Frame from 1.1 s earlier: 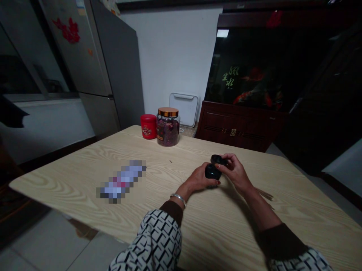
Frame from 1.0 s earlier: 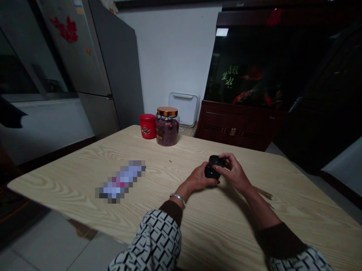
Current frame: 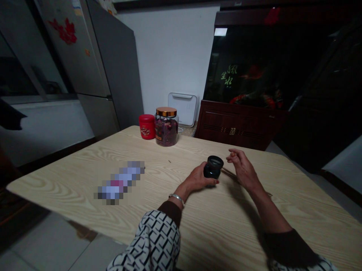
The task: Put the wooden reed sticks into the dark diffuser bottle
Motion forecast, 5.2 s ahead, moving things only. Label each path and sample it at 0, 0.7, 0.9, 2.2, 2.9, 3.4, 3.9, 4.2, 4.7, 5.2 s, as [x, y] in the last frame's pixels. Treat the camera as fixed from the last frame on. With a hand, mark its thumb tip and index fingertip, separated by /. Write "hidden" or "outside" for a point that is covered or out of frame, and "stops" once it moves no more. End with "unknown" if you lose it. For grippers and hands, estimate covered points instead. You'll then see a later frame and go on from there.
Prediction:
left hand: [219, 183]/[214, 167] [218, 183]/[214, 166] [218, 183]/[214, 166] [206, 178]/[198, 179] [181, 113]/[196, 161] [188, 146]/[192, 172] unknown
right hand: [231, 154]/[228, 150] [216, 166]/[215, 154] [216, 166]/[216, 155] [239, 170]/[238, 185] outside/[340, 183] [274, 154]/[261, 183] [207, 165]/[216, 160] [212, 170]/[206, 159] [213, 174]/[204, 154] [211, 170]/[212, 156]

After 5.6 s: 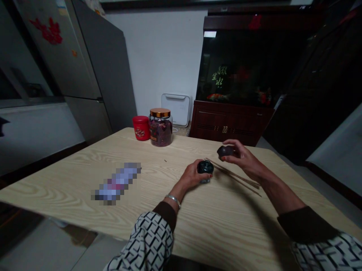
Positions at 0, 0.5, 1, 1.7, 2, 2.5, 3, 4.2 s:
dark round bottle cap: [226, 152] [220, 188] stops
wooden reed stick: hidden hidden hidden [230, 171] [241, 138] [235, 129] [219, 139] [214, 142]
right hand: [222, 158]/[224, 146] [222, 189]/[226, 180] [231, 174]/[231, 177] [231, 174]/[231, 175] [235, 145]/[235, 142] [225, 140]/[225, 137] [211, 152]/[212, 152] [225, 169]/[223, 171]

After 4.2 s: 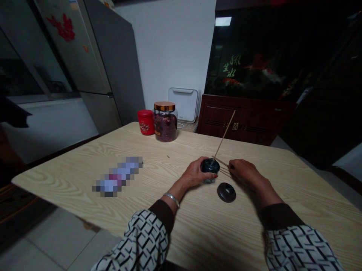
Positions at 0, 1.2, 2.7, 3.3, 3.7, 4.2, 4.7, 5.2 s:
wooden reed stick: [238, 172] [243, 133] [218, 136] stops
wooden reed stick: hidden hidden [245, 134] [241, 129] [225, 139] stops
wooden reed stick: hidden hidden hidden hidden hidden [238, 175] [238, 166] [267, 119]
right hand: [232, 169]/[231, 171] [244, 133]/[247, 135] [242, 141]/[241, 139] [233, 137]/[234, 135] [216, 152]/[218, 153] [237, 171]/[236, 172] [236, 164]/[235, 166] [249, 132]/[251, 130]

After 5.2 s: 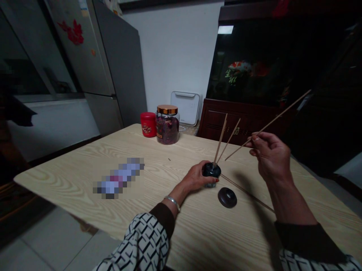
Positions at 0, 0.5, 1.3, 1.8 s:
wooden reed stick: [268, 125] [242, 131] [216, 140] [216, 140]
wooden reed stick: [247, 193] [247, 193] [247, 193] [243, 182]
right hand: [251, 137]/[253, 136] [226, 147]/[229, 148] [233, 180]/[231, 180] [234, 174]/[233, 175]

